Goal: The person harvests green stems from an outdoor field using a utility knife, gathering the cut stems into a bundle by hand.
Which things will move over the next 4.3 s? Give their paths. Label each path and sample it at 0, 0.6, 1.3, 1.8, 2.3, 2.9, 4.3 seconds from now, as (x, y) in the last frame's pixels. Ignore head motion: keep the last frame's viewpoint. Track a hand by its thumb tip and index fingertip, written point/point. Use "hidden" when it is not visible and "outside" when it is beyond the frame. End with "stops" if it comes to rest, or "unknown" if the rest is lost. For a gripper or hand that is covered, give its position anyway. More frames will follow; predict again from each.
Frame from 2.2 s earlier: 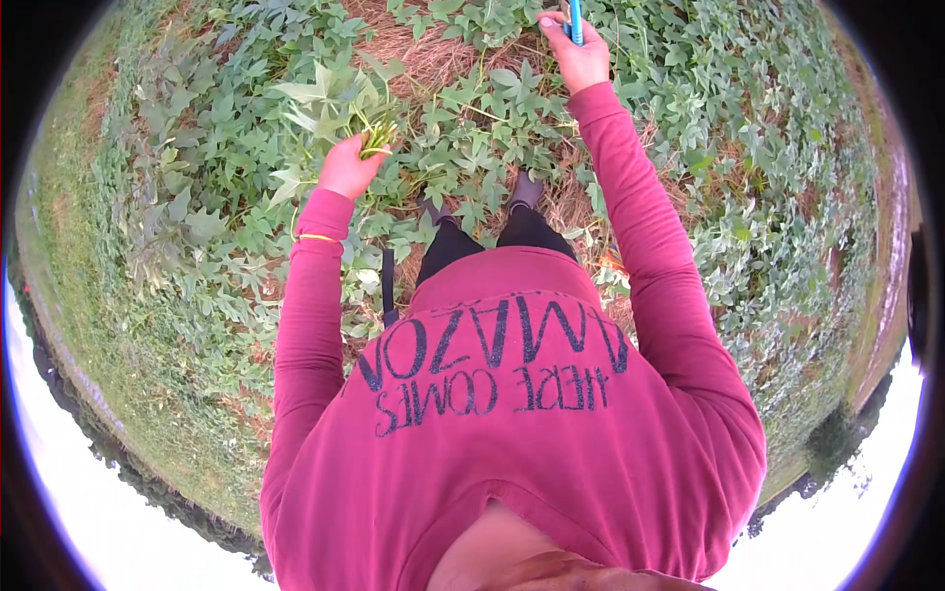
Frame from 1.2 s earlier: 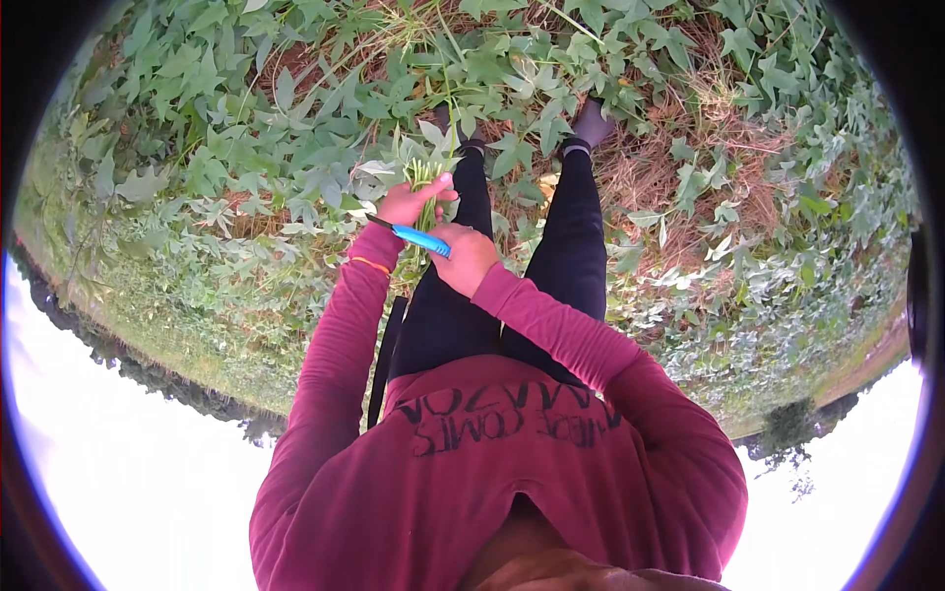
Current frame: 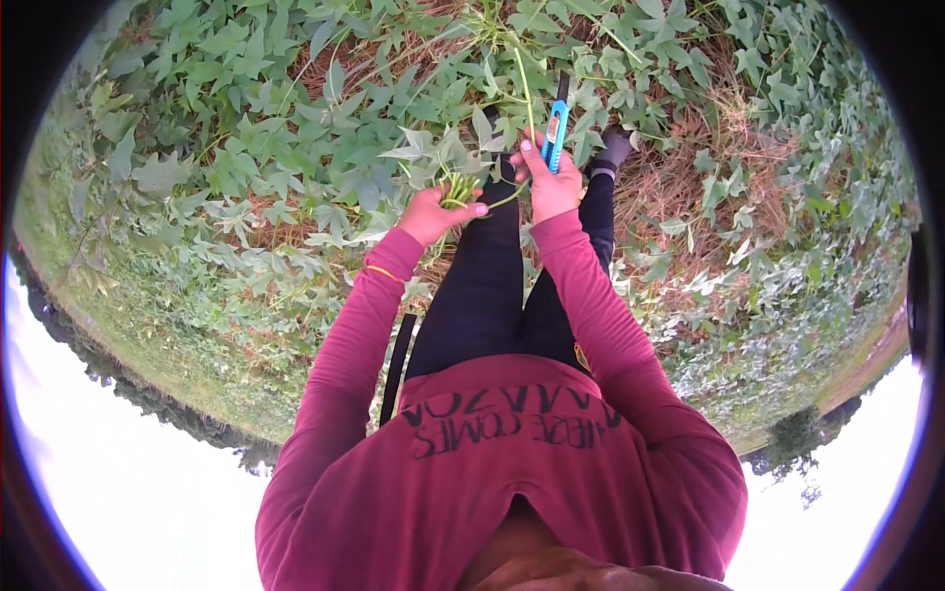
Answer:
blue utility knife: (557, 127) (553, 100) (574, 229) (671, 276) (669, 253) (661, 205) (354, 493)
bundle of green leafy stems: (456, 189) (423, 158) (561, 147) (596, 186) (598, 195) (570, 206) (401, 353)
left hand: (470, 200)/(469, 188) (444, 173)/(447, 156) (590, 157)/(579, 154) (615, 199)/(612, 195) (621, 210)/(614, 203) (601, 218)/(598, 211) (410, 223)/(425, 178)
right hand: (527, 148)/(526, 140) (562, 119)/(556, 99) (588, 228)/(601, 205) (649, 264)/(648, 255) (648, 246)/(637, 242) (653, 193)/(639, 178) (435, 471)/(381, 494)

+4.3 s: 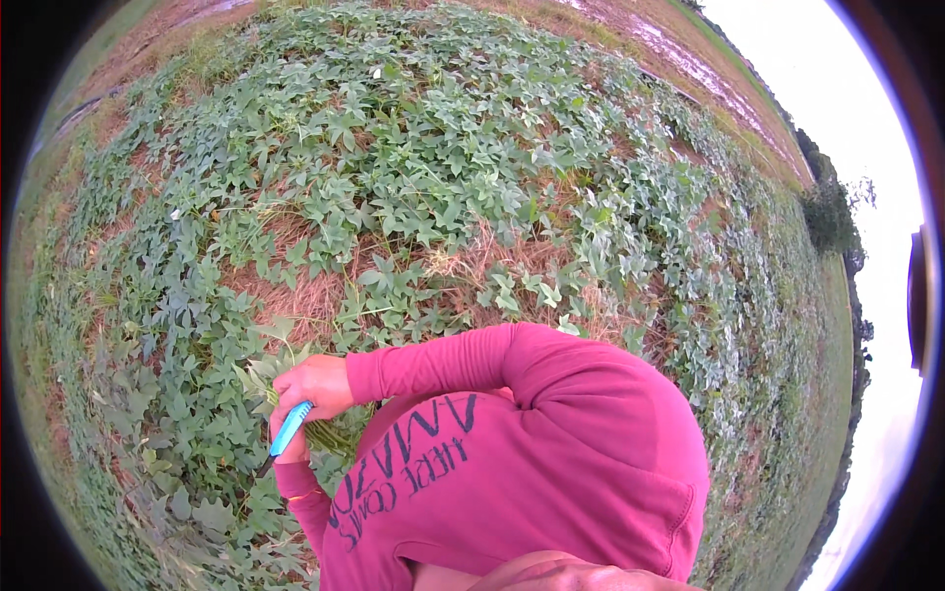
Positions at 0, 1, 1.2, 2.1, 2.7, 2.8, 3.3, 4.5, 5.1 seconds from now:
blue utility knife: (288, 431) (284, 413) (289, 418) (238, 375) (299, 339) (328, 324) (661, 403) (287, 389) (311, 398)
bundle of green leafy stems: (307, 421) (335, 422) (339, 425) (329, 415) (280, 431) (276, 435) (290, 481) (399, 442) (395, 449)
left hand: (302, 402)/(299, 390) (341, 418)/(350, 403) (344, 421)/(353, 408) (339, 402)/(335, 388) (287, 419)/(279, 402) (284, 423)/(275, 406) (301, 456)/(296, 444) (400, 429)/(403, 427) (400, 440)/(402, 438)
right hand: (306, 416)/(288, 416) (315, 410)/(311, 404) (320, 419)/(316, 413) (269, 403)/(264, 372) (304, 369)/(299, 329) (320, 348)/(316, 330) (750, 269)/(793, 286) (291, 365)/(284, 372) (326, 387)/(317, 390)

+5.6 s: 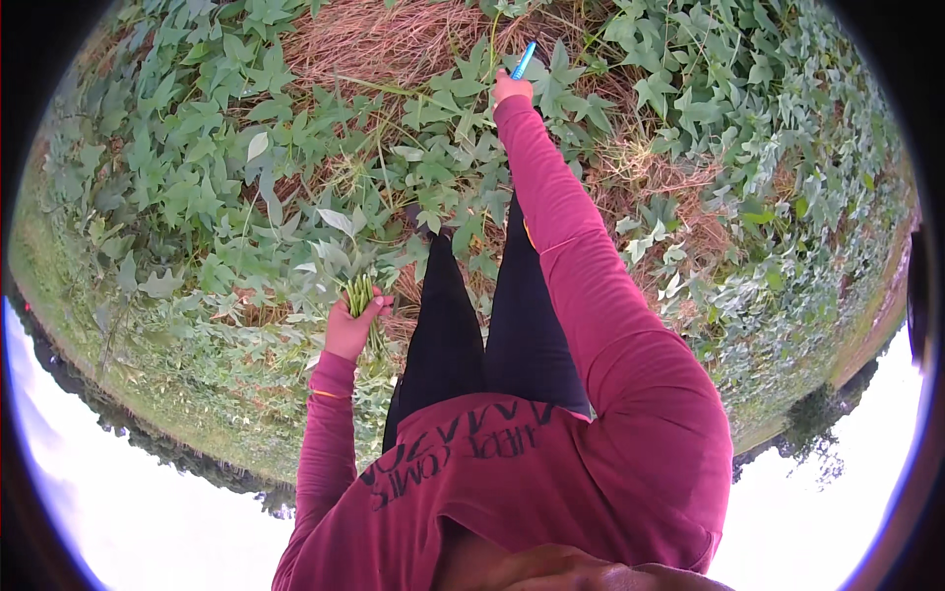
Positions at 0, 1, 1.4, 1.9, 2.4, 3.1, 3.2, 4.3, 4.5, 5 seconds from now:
blue utility knife: (524, 59) outside (576, 17) (564, 116) (618, 23) (457, 204) (447, 220) (530, 184) (496, 205) (663, 47)
bundle of green leafy stems: (362, 300) (465, 41) (470, 76) (454, 119) (491, 237) (443, 156) (447, 162) (408, 239) (395, 179) (519, 155)
left hand: (376, 304)/(374, 295) (482, 11)/(478, 11) (499, 55)/(496, 52) (472, 93)/(466, 86) (507, 250)/(512, 234) (468, 143)/(444, 143) (470, 158)/(451, 157) (431, 237)/(427, 224) (424, 163)/(421, 142) (537, 152)/(535, 132)
right hand: (484, 75)/(486, 80) outside (566, 33)/(569, 40) (558, 119)/(551, 88) (606, 28)/(609, 23) (483, 212)/(478, 178) (474, 224)/(467, 191) (493, 193)/(494, 182) (494, 207)/(499, 192) (654, 56)/(661, 47)

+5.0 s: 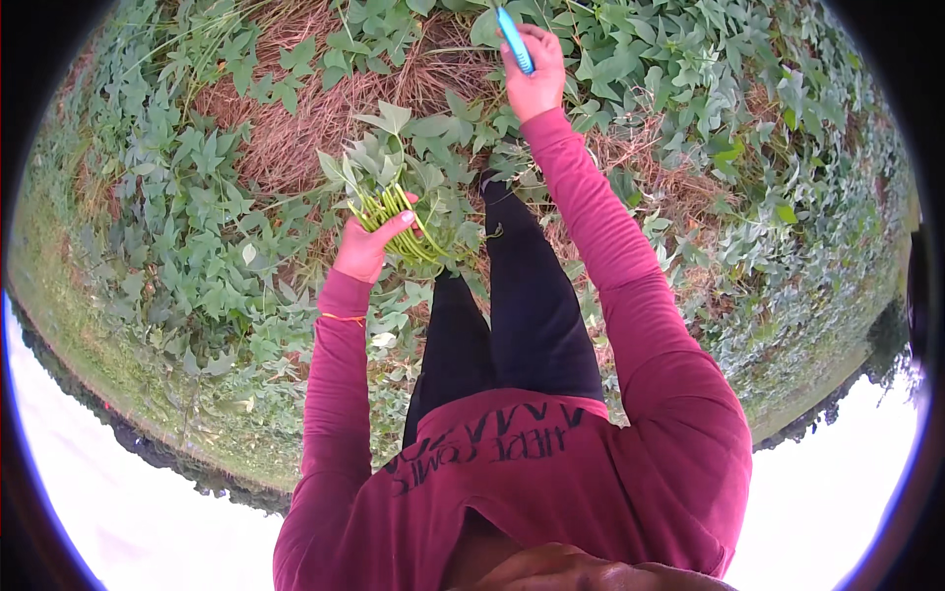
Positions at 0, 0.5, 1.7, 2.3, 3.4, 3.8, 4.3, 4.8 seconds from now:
blue utility knife: (512, 37) (518, 70) (398, 338) (355, 355) (287, 377) (261, 390) (228, 445) (249, 477)
bundle of green leafy stems: (394, 222) (412, 228) (253, 345) (335, 361) (297, 382) (257, 416) (262, 444) (264, 452)
left hand: (407, 214)/(408, 193) (426, 225)/(428, 217) (273, 338)/(270, 319) (344, 359)/(349, 344) (299, 379)/(301, 363) (261, 416)/(249, 398) (242, 447)/(229, 429) (249, 455)/(232, 437)
right hand: (507, 52)/(511, 37) (493, 87)/(504, 88) (425, 308)/(401, 316) (378, 345)/(361, 347) (320, 393)/(312, 369) (278, 407)/(280, 391) (251, 451)/(244, 441) (271, 478)/(259, 475)

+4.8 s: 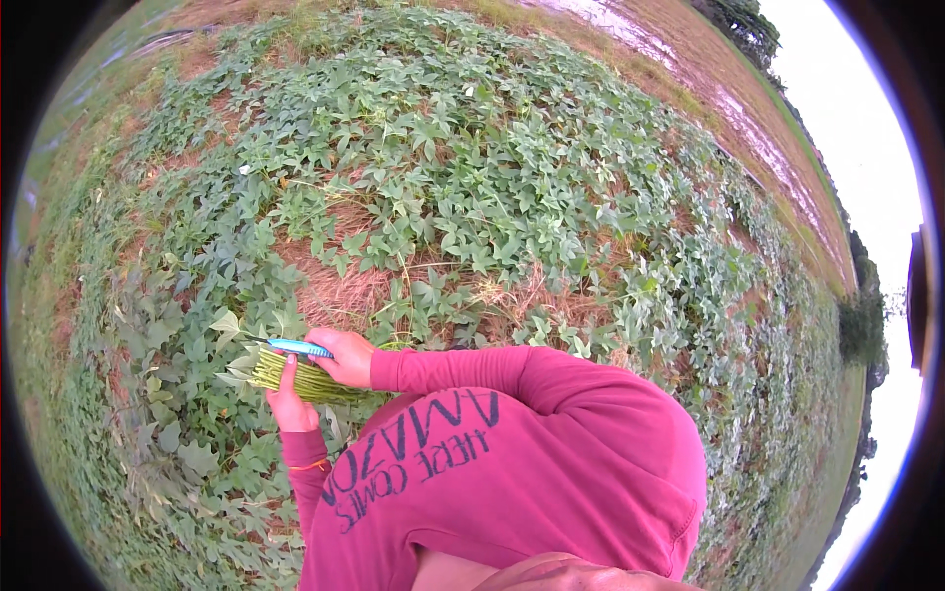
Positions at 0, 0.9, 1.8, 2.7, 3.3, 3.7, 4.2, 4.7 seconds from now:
blue utility knife: (295, 347) (305, 305) (287, 342) (301, 355) (303, 350) (306, 349) (308, 353) (331, 412)
bundle of green leafy stems: (298, 378) (292, 380) (297, 376) (307, 380) (313, 381) (315, 380) (316, 379) (340, 429)
left hand: (291, 359)/(281, 348) (277, 363)/(266, 353) (313, 371)/(302, 358) (333, 379)/(323, 362) (338, 381)/(330, 364) stops
right hand: (314, 359)/(308, 347) (318, 322)/(312, 308) (303, 356)/(297, 342) (313, 366)/(311, 354) (317, 365)/(317, 358) (320, 362)/(319, 355) (324, 368)/(320, 359) (349, 420)/(338, 404)

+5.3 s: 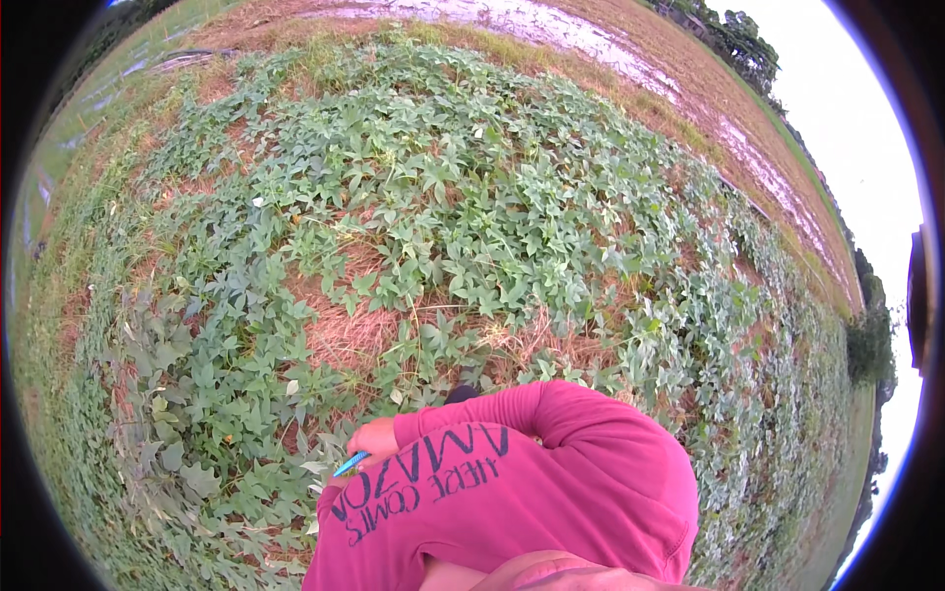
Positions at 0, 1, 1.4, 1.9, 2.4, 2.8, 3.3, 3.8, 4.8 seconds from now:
blue utility knife: (350, 464) (353, 459) (352, 455) (346, 453) (350, 449) (396, 289) (302, 427) (313, 432) (321, 387)
bundle of green leafy stems: hidden hidden hidden hidden hidden hidden (310, 440) (298, 413) (304, 409)
right hand: (365, 469)/(355, 458) (369, 466)/(361, 453) (370, 460)/(358, 448) (369, 452)/(352, 447) (369, 448)/(353, 442) (403, 305)/(398, 292) (334, 431)/(316, 417) (334, 440)/(318, 427) (342, 411)/(329, 377)

